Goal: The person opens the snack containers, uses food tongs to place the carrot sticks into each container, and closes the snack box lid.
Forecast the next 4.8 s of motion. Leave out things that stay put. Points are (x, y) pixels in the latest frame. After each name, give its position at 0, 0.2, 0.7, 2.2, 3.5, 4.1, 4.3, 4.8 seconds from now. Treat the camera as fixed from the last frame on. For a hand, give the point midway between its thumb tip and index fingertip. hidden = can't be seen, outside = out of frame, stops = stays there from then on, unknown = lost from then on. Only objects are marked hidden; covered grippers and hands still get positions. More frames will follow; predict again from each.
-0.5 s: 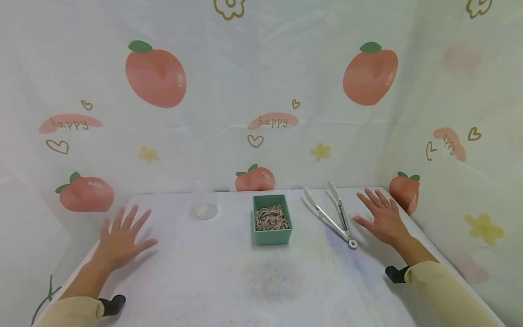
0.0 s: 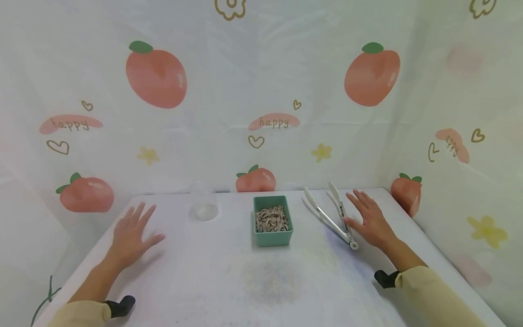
clear plastic jar: (204, 203) (204, 203) (204, 203) (204, 203) (206, 202) (213, 206) (215, 208) (224, 214)
clear round jar lid: (202, 187) (202, 187) (202, 187) (202, 187) (202, 187) (209, 191) (212, 193) (221, 198)
left hand: (154, 221) (158, 218) (169, 207) (192, 188) (199, 192) (207, 195) (210, 197) (221, 204)
right hand: (345, 208) (339, 207) (325, 206) (286, 213) stops

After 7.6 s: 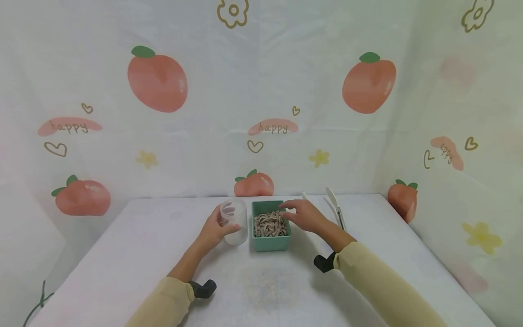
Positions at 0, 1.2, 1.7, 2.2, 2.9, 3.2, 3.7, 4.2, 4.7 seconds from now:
right hand: (278, 213) (236, 211) (231, 213) (230, 214) (230, 213) (230, 212) (225, 214) (228, 215) (234, 214)

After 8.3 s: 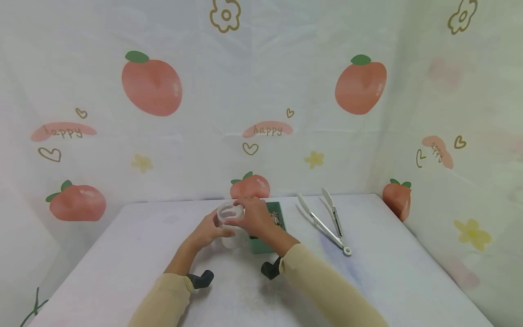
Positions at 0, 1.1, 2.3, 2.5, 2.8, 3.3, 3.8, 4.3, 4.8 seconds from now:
clear round jar lid: (230, 213) (230, 213) (230, 213) (230, 213) (230, 213) (230, 211) (233, 207) (240, 203) (255, 204)
right hand: (227, 215) (223, 214) (231, 216) (227, 217) (222, 214) (222, 211) (227, 208) (235, 204) (246, 206)

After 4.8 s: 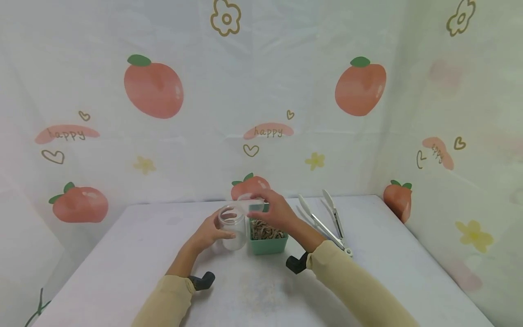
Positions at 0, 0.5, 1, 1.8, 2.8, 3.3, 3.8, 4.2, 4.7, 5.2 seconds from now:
clear round jar lid: (255, 205) (269, 211) (293, 216) (300, 232) (302, 240) stops
right hand: (246, 207) (265, 213) (287, 217) (296, 233) (301, 241) (319, 227) (329, 222) (330, 226) (333, 233) (336, 231)

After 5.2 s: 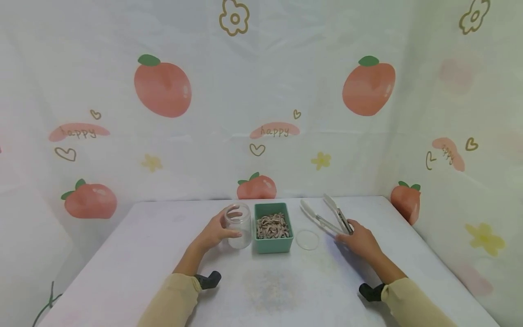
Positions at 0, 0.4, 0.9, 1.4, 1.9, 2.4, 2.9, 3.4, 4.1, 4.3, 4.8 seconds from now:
metal tongs with white tips: (333, 224) (334, 223) (334, 210) (332, 202) (333, 190) (325, 187) (315, 192) (301, 201) (288, 201) stops
right hand: (342, 231) (346, 230) (347, 214) (345, 202) (347, 191) (342, 182) (334, 182) (314, 187) (292, 185) (290, 191) (290, 200)

